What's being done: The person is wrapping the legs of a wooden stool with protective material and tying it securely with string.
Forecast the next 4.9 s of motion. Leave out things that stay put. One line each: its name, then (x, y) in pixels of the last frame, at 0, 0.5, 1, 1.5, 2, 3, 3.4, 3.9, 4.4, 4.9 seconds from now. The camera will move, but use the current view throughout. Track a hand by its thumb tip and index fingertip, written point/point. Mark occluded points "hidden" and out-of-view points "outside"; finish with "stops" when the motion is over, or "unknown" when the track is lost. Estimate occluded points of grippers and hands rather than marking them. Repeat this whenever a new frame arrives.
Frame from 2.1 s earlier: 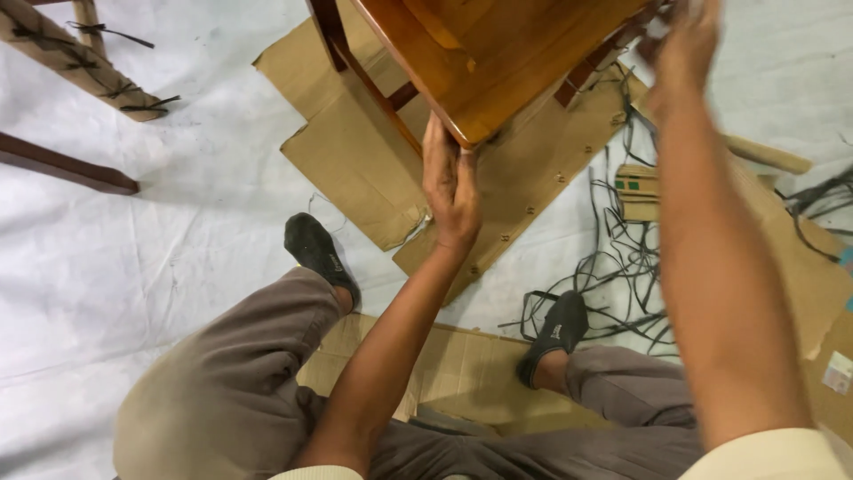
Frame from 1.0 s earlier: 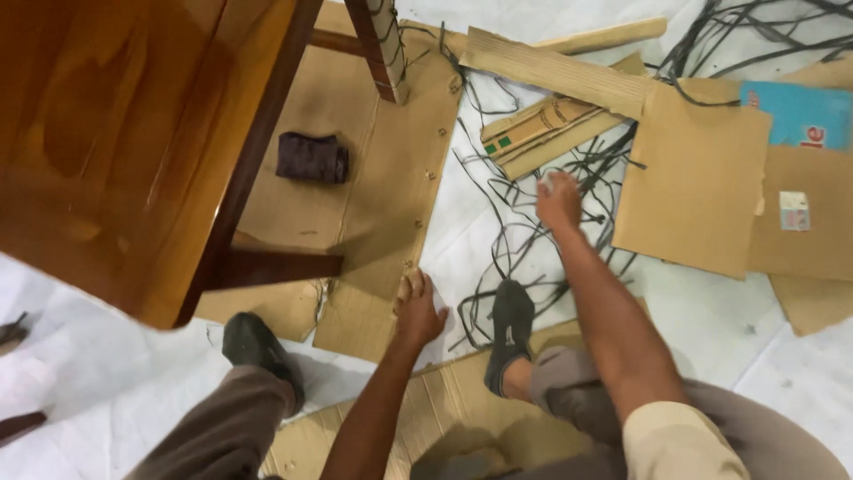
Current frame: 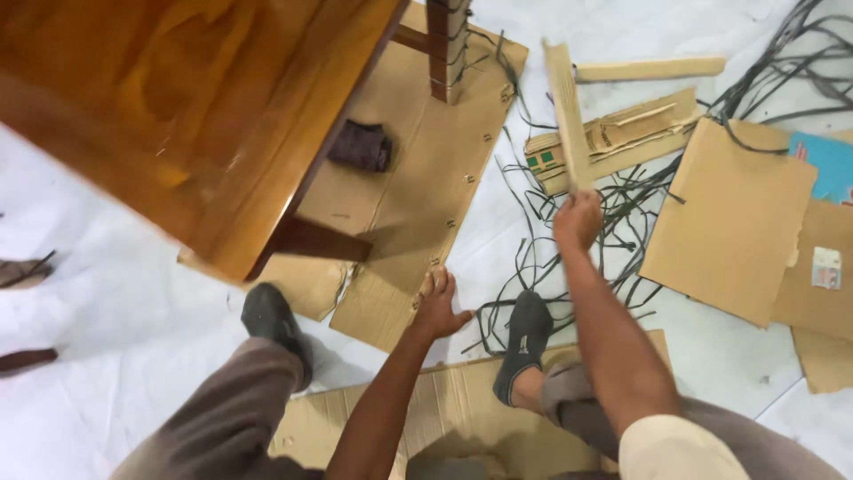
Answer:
folded cardboard strip: (569, 123) (453, 212) (330, 279) (274, 296) (280, 291) stops
black string piece: hidden hidden hidden hidden hidden (427, 247) (400, 267) (411, 270) (432, 275) (440, 270)
left hand: (473, 314)/(450, 275) (425, 288)/(408, 251) (336, 297)/(338, 286) (302, 294)/(303, 281) (379, 318)/(377, 315) (432, 294)/(430, 279) (386, 289)/(391, 297) (359, 285)/(366, 288) (372, 284)/(382, 291) (402, 294)/(403, 290)
right hand: (569, 197)/(574, 196) (476, 263)/(470, 262) (387, 280)/(380, 281) (364, 300)/(369, 279) (424, 295)/(430, 286) (438, 261)/(421, 256) (406, 285)/(403, 286) (430, 293)/(432, 300) (455, 286)/(458, 292) (504, 274)/(507, 257)

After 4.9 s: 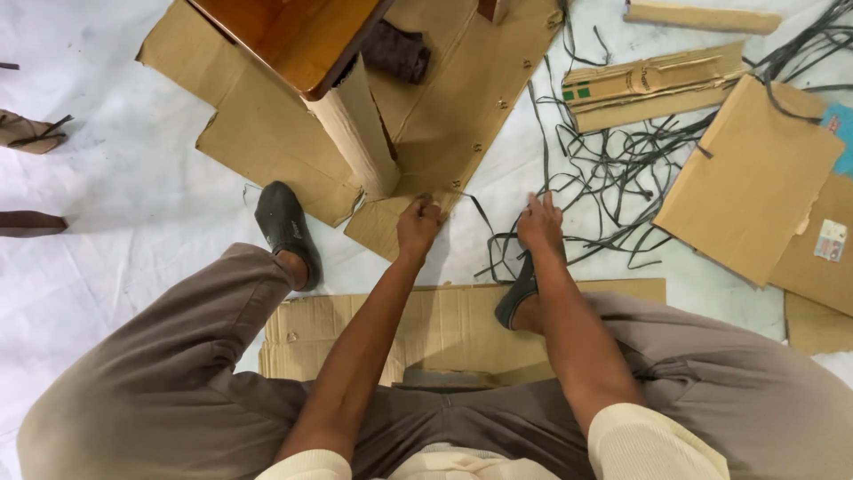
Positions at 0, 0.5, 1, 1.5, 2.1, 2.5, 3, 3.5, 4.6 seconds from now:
folded cardboard strip: (357, 136) (357, 136) (357, 136) (357, 136) (334, 103) (331, 99) (330, 112) (313, 115) (283, 130)
black string piece: (467, 197) (456, 195) (446, 200) (410, 200) stops
black string piece: (530, 220) (505, 179) (467, 181) (504, 132) (458, 152) (462, 80) (365, 96) (362, 91) (328, 127)
left hand: (435, 203)/(434, 203) (450, 192)/(450, 188) (434, 163)/(439, 172) (390, 151)/(359, 151) (376, 92)/(293, 57) (378, 92)/(329, 63) (380, 116)/(336, 81) (376, 122)/(335, 84) (322, 120)/(325, 118)
right hand: (526, 208)/(530, 194) (505, 170)/(504, 160) (486, 183)/(485, 186) (507, 130)/(507, 140) (458, 147)/(459, 153) (458, 85)/(454, 82) (344, 105)/(345, 76) (324, 117)/(351, 82) (344, 122)/(356, 86)

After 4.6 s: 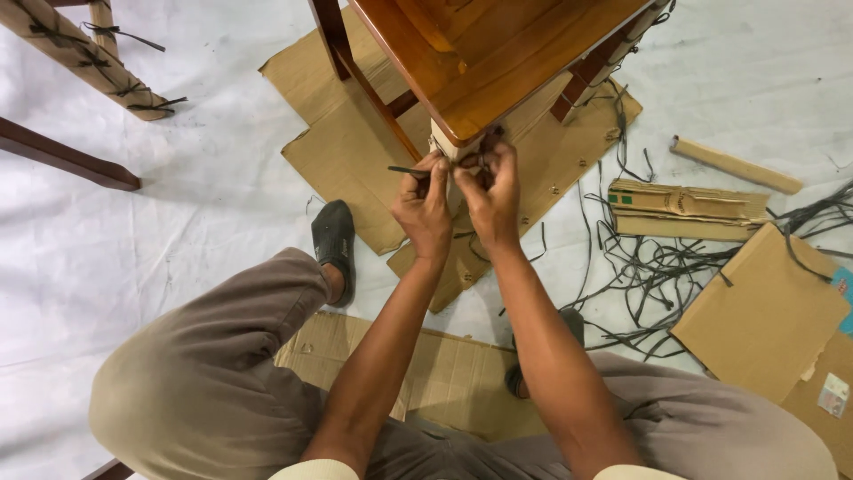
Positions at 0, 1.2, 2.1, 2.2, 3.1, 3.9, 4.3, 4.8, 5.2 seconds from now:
black string piece: (440, 168) (453, 175) (458, 168) (456, 168) (456, 160) (458, 166) (459, 174) (459, 164) (458, 161)
left hand: (437, 161)/(438, 160) (449, 188)/(447, 187) (448, 190)/(445, 181) (449, 191)/(446, 188) (439, 159)/(454, 172) (450, 185)/(453, 169) (452, 183)/(446, 176) (440, 165)/(432, 167) (436, 163)/(431, 161)
right hand: (458, 168)/(475, 142) (465, 183)/(461, 185) (466, 178)/(467, 172) (466, 179)/(465, 169) (466, 177)/(470, 174) (468, 183)/(468, 175) (474, 185)/(479, 178) (478, 172)/(489, 173) (481, 161)/(489, 159)

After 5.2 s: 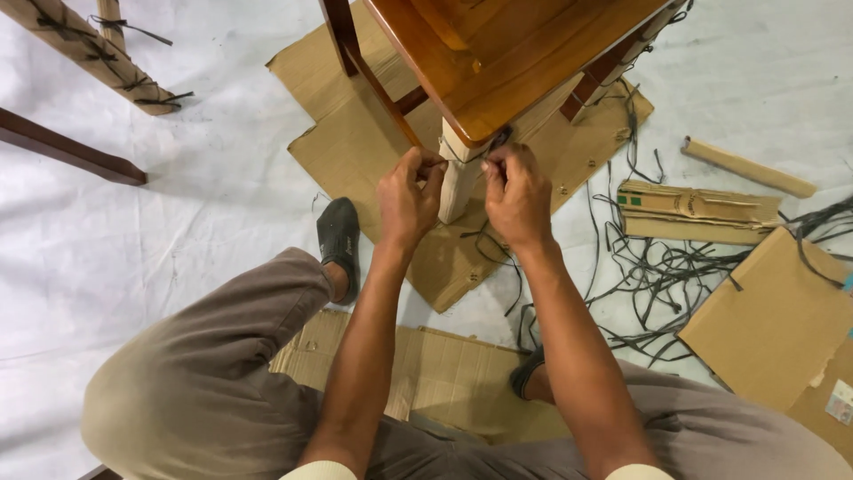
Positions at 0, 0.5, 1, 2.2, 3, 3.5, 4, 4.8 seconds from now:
left hand: (440, 163)/(436, 162) (442, 172)/(453, 162) (443, 181)/(451, 172) (453, 161)/(451, 159) (453, 164)/(453, 162) (456, 167)/(455, 166) (453, 169)/(454, 163) (450, 154)/(448, 158)
right hand: (487, 162)/(494, 160) (483, 167)/(489, 165) (465, 177)/(459, 163) (471, 179)/(467, 163) (468, 174)/(467, 164) (466, 178)/(468, 164) (467, 176)/(463, 167) (476, 184)/(478, 186)

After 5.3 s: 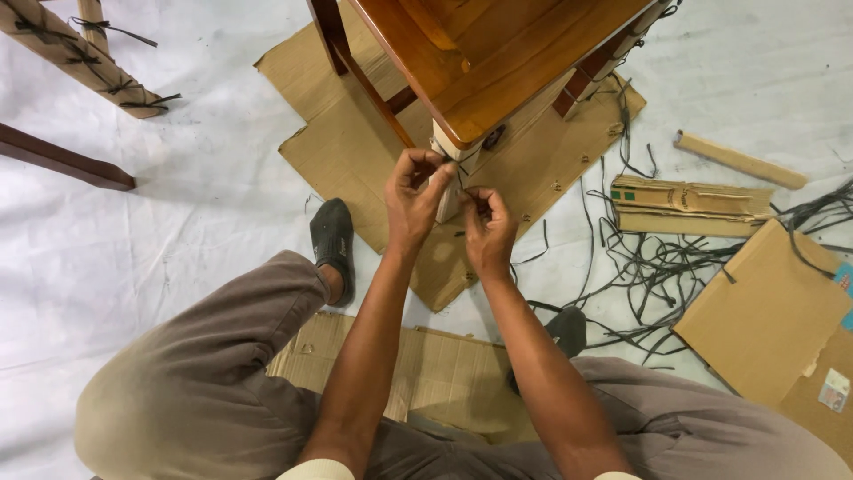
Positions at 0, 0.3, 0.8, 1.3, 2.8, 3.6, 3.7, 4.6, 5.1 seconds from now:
black string piece: hidden hidden hidden (500, 250) (529, 265) (474, 225) (485, 216) (434, 140) (433, 179)
left hand: (444, 163)/(439, 160) (455, 166)/(443, 168) (458, 171)/(447, 173) (488, 249)/(482, 243) (521, 244)/(532, 252) (453, 216)/(456, 229) (435, 209)/(442, 217) (418, 147)/(430, 124) (426, 187)/(428, 187)
right hand: (463, 196)/(463, 197) (460, 199)/(462, 200) (457, 213)/(461, 212) (508, 251)/(513, 251) (550, 259)/(539, 259) (518, 238)/(522, 242) (536, 228)/(536, 232) (485, 148)/(485, 154) (484, 178)/(484, 178)

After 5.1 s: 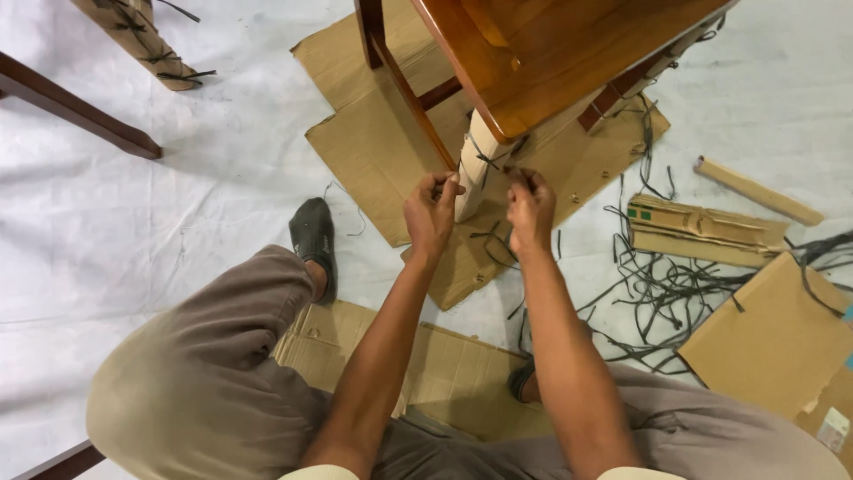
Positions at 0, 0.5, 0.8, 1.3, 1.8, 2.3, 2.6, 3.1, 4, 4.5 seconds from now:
black string piece: (461, 171) (471, 200) (474, 200) (478, 200) (478, 198) (480, 201) (480, 201) (479, 199) (475, 190) (482, 187)
left hand: (455, 177)/(455, 178) (465, 187)/(463, 191) (468, 192)/(467, 197) (472, 197)/(474, 206) (475, 201)/(473, 211) (475, 203)/(475, 210) (473, 208)/(475, 204) (477, 216)/(479, 217) (464, 184)/(473, 194) (464, 193)/(471, 196)
right hand: (510, 174)/(510, 175) (488, 195)/(483, 195) (483, 198)/(479, 201) (482, 201)/(476, 203) (486, 202)/(480, 201) (491, 204)/(486, 208) (488, 210)/(486, 213) (489, 205)/(485, 197) (484, 199)/(485, 198) (485, 196)/(489, 192)

